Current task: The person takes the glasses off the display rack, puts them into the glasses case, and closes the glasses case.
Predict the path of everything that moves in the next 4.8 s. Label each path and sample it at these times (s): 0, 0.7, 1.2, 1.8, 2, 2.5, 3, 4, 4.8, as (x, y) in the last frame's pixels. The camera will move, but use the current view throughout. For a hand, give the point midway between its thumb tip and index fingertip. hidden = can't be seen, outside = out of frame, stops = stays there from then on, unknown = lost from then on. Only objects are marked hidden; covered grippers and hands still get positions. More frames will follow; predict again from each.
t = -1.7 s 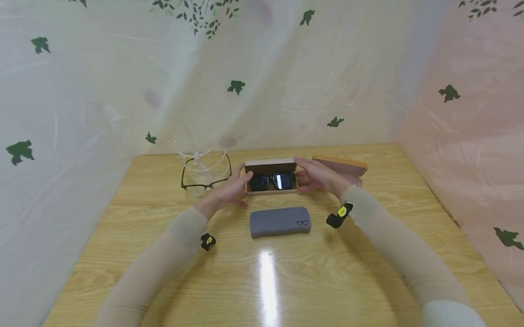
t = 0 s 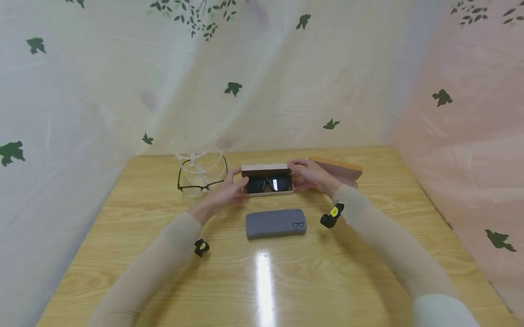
left hand: (245, 174) (245, 182) (245, 186) (247, 188) (246, 187) (246, 187) (236, 185) (173, 172) (178, 185)
right hand: (289, 164) (290, 170) (289, 172) (291, 181) (291, 180) (292, 179) (285, 171) (240, 171) (228, 180)

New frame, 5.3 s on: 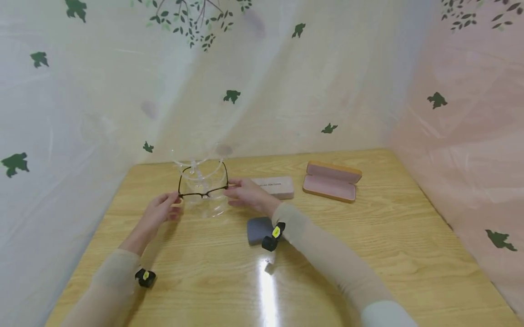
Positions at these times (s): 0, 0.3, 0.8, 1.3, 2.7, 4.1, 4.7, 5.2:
black-framed clear eyeglasses: (204, 194) (203, 194) (211, 197) (231, 207) (278, 202) (276, 198) (277, 195) (279, 189)
left hand: (180, 194) (180, 194) (187, 205) (211, 226) (254, 204) (252, 200) (252, 194) (254, 179)
right hand: (226, 187) (226, 186) (232, 183) (246, 187) (304, 187) (297, 192) (296, 191) (298, 185)

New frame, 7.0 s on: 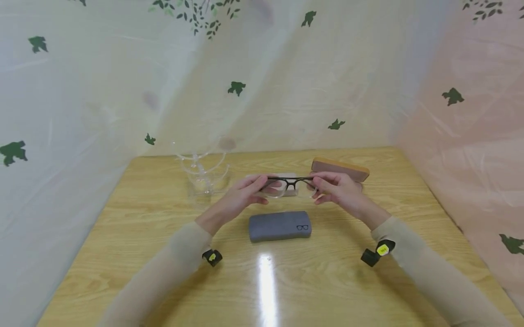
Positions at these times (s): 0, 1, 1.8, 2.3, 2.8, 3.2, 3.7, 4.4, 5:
black-framed clear eyeglasses: (291, 183) (326, 178) (335, 182) stops
left hand: (275, 179) (304, 170) (315, 171) (318, 174) (317, 172) (318, 168) (318, 163) (316, 165) (318, 168)
right hand: (312, 180) (348, 183) (356, 181) (357, 179) (360, 179) (363, 172) (363, 164) (360, 168) (362, 171)

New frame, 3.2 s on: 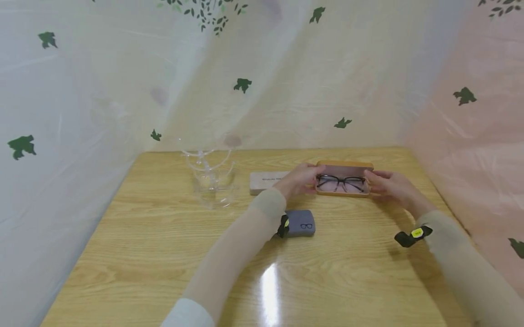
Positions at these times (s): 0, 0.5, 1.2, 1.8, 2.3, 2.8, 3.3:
left hand: (324, 167) (323, 162) (321, 164) (323, 167) (324, 171) (324, 179) (325, 179)

